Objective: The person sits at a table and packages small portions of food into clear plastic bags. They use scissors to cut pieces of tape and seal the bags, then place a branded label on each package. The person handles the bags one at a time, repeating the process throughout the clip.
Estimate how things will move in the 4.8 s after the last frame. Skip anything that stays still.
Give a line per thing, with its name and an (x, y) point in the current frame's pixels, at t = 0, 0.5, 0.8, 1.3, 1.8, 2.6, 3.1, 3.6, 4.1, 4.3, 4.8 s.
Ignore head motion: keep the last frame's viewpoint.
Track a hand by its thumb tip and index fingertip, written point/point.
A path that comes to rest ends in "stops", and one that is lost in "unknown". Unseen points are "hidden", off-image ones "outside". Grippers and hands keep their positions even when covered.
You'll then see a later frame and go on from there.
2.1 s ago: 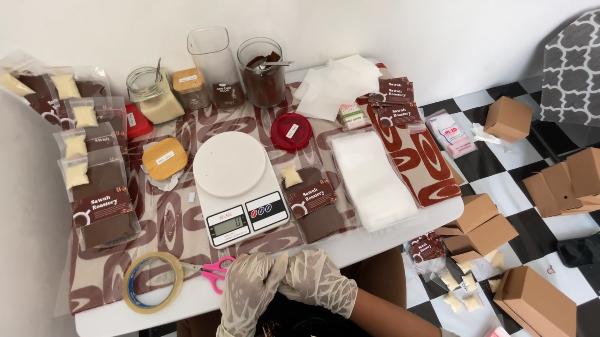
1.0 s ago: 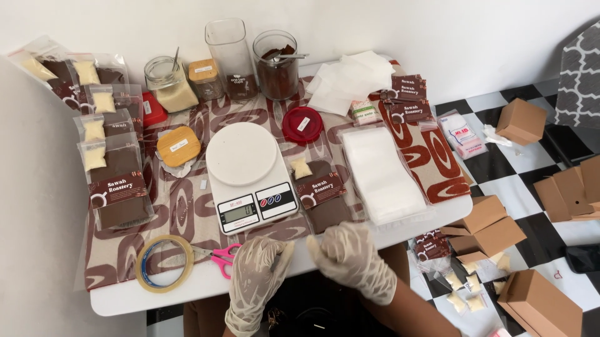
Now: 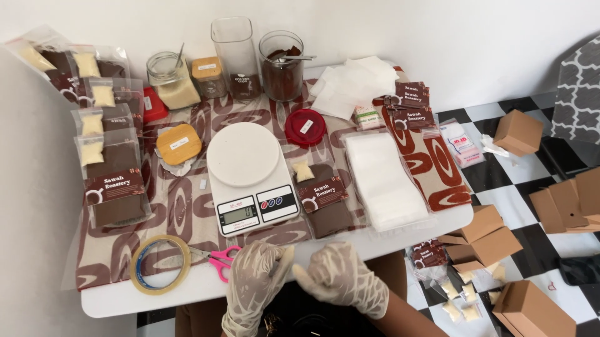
roll of clear tape: (160, 264) (160, 264) (160, 264) (160, 264) (160, 264) (162, 263) (161, 262) (228, 242) (272, 233) (274, 240) (280, 240)
left hand: (290, 249)/(277, 263) (294, 252)/(279, 256) (293, 249)/(279, 260) (280, 256)/(277, 261) (244, 302)/(249, 307) (202, 271)/(123, 248) (203, 265)/(119, 248) (215, 291)/(84, 259) (209, 246)/(188, 221) (243, 242)/(222, 223) (240, 258)/(237, 256)
right hand: (317, 272)/(297, 268) (244, 262)/(249, 263) (276, 267)/(296, 282) (283, 277)/(282, 273) (256, 272)/(259, 258) (232, 279)/(233, 237) (214, 262)/(210, 223) (238, 238)/(236, 218) (283, 215)/(278, 211) (279, 219)/(267, 221) (279, 222)/(271, 221)

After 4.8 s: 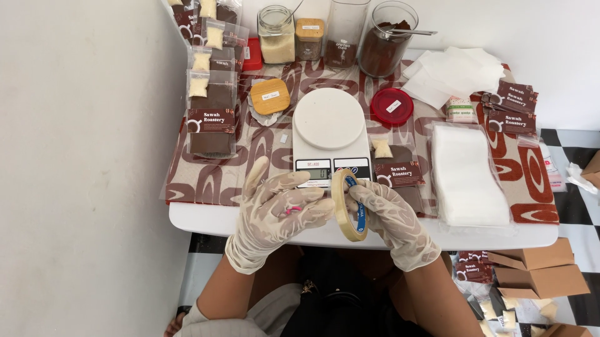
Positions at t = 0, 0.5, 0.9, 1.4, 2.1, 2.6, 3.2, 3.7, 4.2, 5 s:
roll of clear tape: (349, 205) (314, 207) (316, 208) (332, 212) (340, 198) (258, 191) (246, 219) (279, 242) (297, 229) (303, 209)
pink-handled scissors: (292, 209) (292, 209) (292, 209) (292, 209) (292, 209) (278, 210) (294, 213) (334, 198) (342, 204) (309, 229)
left hand: (323, 207)/(326, 204) (265, 190)/(259, 188) (262, 171)/(254, 168) (287, 171)/(277, 163) (267, 141)/(274, 135) (237, 150)/(245, 150) (211, 162)/(215, 159) (244, 168)/(269, 156) (287, 190)/(300, 152) (298, 160)/(301, 124)
right hand: (353, 188)/(344, 185) (318, 199)/(313, 209) (316, 204)/(310, 193) (343, 209)/(338, 225) (383, 204)/(342, 225) (287, 220)/(287, 200) (296, 222)/(302, 202) (339, 226)/(330, 193) (370, 202)/(343, 210) (288, 241)/(301, 198)

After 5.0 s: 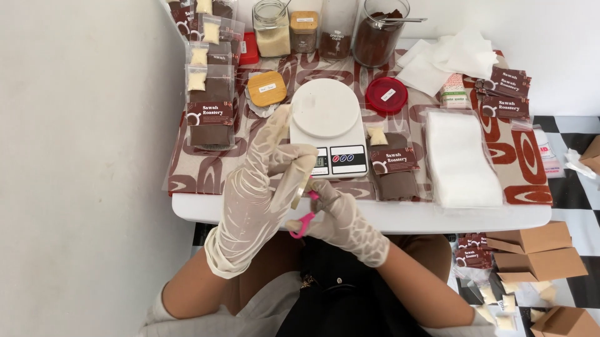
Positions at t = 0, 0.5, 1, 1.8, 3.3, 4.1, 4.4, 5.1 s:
roll of clear tape: (300, 190) (323, 182) (316, 186) (322, 198) (326, 204) (315, 195) (320, 189) (312, 190)
pink-handled scissors: (307, 213) (332, 196) (357, 185) (361, 181) (365, 185) (348, 172) (349, 168) (348, 201)
left hand: (294, 144)/(296, 110) (197, 115)/(290, 79) (248, 118)/(281, 83) (317, 177)/(281, 101) (337, 163)/(313, 94) (314, 170)/(287, 101) (325, 171)/(294, 103) (317, 163)/(283, 102)
right hand: (287, 226)/(299, 184) (314, 210)/(321, 192) (342, 210)/(338, 160) (370, 205)/(353, 168) (359, 220)/(342, 150) (348, 194)/(345, 166) (359, 192)/(351, 161) (319, 215)/(327, 199)

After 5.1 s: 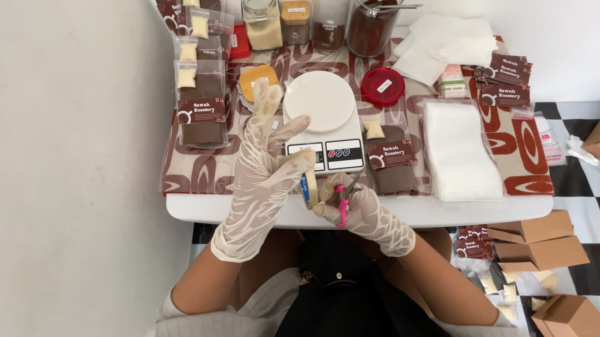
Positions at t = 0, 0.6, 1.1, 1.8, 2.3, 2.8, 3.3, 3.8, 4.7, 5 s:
roll of clear tape: (309, 186) (297, 196) (310, 195) (260, 200) (240, 217) (248, 201) (240, 189) stops
pink-handled scissors: (345, 198) (340, 188) (334, 182) (309, 182) (312, 190) (345, 187) (337, 195) (332, 195) (364, 172) (364, 172)
left hand: (312, 159)/(274, 97) (286, 143)/(269, 94) (286, 157)/(243, 98) (248, 195)/(244, 153) (245, 205)/(216, 139) (256, 189)/(229, 124) (244, 179)/(220, 98) (204, 183)/(226, 92) (368, 233)/(378, 137) (375, 222)/(394, 165)
right hand: (318, 211)/(325, 194) (337, 207)/(325, 149) (346, 184)/(326, 168) (317, 195)/(311, 175) (310, 198)/(316, 191) (349, 152)/(351, 172) (333, 174)/(349, 166) (332, 206)/(336, 179) (375, 158)/(373, 174) (402, 156)/(399, 170)

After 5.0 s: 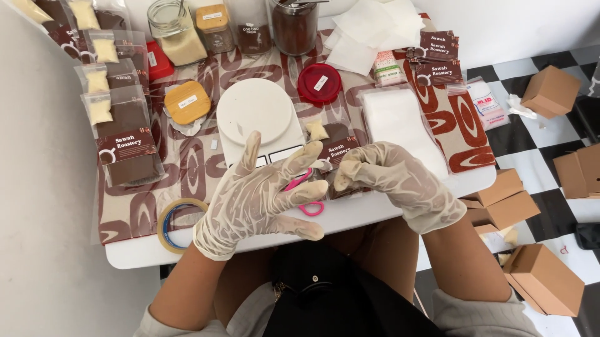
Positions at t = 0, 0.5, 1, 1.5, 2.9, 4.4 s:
labeled coffee bag with small sachet: (336, 152) (336, 156) (337, 155) (338, 153) (328, 150) (336, 174)
left hand: (324, 238)/(324, 184) (279, 206)/(218, 150) (288, 201)/(230, 139) (334, 155)/(305, 135) (314, 154)/(339, 174) (334, 183)/(314, 148)
right hand: (340, 163)/(340, 178) (338, 145)/(367, 112) (337, 149)/(360, 108) (349, 150)/(410, 78) (386, 134)/(396, 133) (360, 153)/(406, 95)

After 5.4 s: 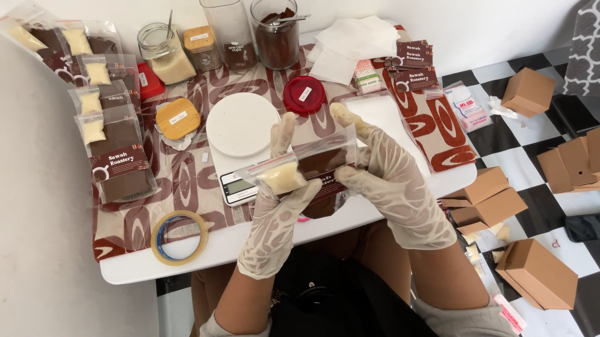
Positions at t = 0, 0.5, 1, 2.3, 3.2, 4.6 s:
labeled coffee bag with small sachet: (313, 174) (310, 170) (314, 162) (318, 157) (325, 160) (333, 167)
left hand: (269, 176)/(282, 132) (276, 179)/(299, 173) (278, 163)/(307, 151) (253, 201)/(259, 142) (311, 204)/(304, 172) (302, 171)/(314, 192)
right hand: (334, 175)/(337, 110) (334, 178)/(336, 159) (346, 146)/(347, 155) (296, 187)/(296, 205) (335, 153)/(354, 153) (334, 174)/(375, 147)

